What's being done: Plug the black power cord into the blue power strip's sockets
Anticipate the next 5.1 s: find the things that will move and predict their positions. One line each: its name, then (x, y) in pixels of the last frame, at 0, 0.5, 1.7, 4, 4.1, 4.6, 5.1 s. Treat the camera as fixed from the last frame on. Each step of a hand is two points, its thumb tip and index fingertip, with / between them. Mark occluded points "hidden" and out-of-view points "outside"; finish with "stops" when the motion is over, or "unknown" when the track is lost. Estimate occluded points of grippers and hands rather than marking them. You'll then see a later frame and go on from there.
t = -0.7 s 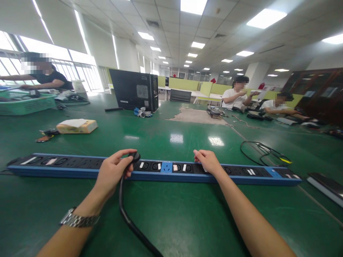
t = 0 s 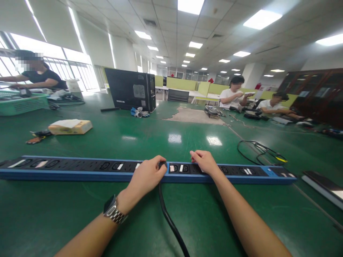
black power cord with plug: (165, 211) (167, 206) (165, 201) hidden (163, 183) (164, 191) (165, 196)
left hand: (165, 165)/(167, 163) (165, 164)/(167, 163) (157, 165)/(161, 160) (205, 188)/(223, 166) (201, 186)/(205, 187) (220, 224)/(212, 210) (241, 233)/(276, 235)
right hand: (191, 152)/(192, 161) (192, 150)/(193, 158) (159, 171)/(159, 163) unknown

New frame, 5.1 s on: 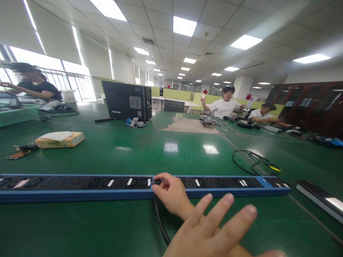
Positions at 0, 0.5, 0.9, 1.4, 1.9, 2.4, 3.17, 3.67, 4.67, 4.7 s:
black power cord with plug: (158, 216) (158, 215) (158, 215) (157, 209) (160, 218) (167, 216) (180, 213) (184, 210) hidden hidden
left hand: (237, 256)/(271, 256) (234, 247)/(250, 228) (227, 233)/(249, 217) (208, 215)/(217, 193) (151, 170)/(152, 173) (152, 174)/(152, 177) (153, 171)/(151, 179) stops
right hand: (154, 188)/(153, 181) (154, 188)/(153, 181) (151, 186)/(154, 177) (150, 187)/(154, 176) (153, 186)/(153, 177) (154, 181)/(154, 173) (160, 172)/(160, 167) (163, 169)/(160, 165) unknown

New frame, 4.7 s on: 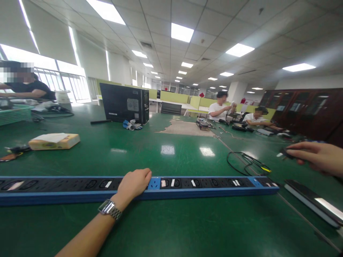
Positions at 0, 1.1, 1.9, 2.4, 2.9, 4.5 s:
black power cord with plug: hidden (315, 216) (306, 188) stops

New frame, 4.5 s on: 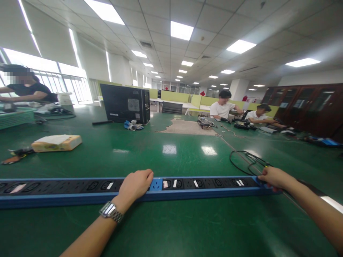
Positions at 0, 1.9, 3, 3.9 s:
black power cord with plug: (312, 188) (320, 198) (316, 233) (313, 234)
left hand: (153, 174)/(151, 181) (179, 192)/(179, 176) stops
right hand: (258, 177)/(263, 181) (265, 144)/(272, 155) (257, 176)/(262, 184) (246, 171)/(252, 178)

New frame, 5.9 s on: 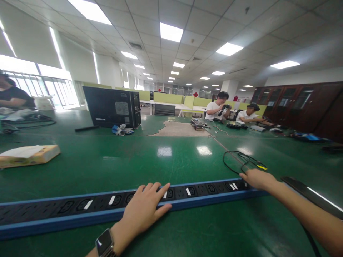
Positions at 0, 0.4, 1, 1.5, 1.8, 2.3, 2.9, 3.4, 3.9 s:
black power cord with plug: (309, 236) hidden hidden hidden hidden hidden (288, 219) (284, 214) (281, 212)
right hand: (241, 173)/(248, 179) (245, 176)/(250, 184) (245, 175)/(251, 183) (243, 179)/(250, 186) (244, 178)/(251, 186) (244, 178)/(250, 185) (243, 177)/(253, 186) stops

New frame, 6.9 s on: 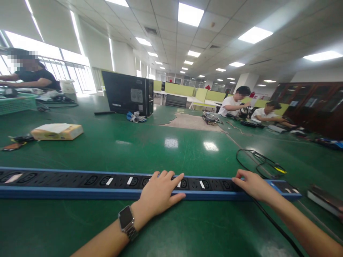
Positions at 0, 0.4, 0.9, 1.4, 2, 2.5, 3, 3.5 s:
black power cord with plug: (271, 219) (274, 223) (275, 225) (273, 222) (288, 226) (234, 225) (229, 221) (228, 220)
right hand: (234, 179)/(238, 183) (233, 177)/(237, 185) (236, 178)/(245, 198) (234, 182)/(243, 200) (239, 177)/(249, 193) (194, 175)/(207, 196) (192, 176)/(202, 188) (193, 175)/(201, 186)

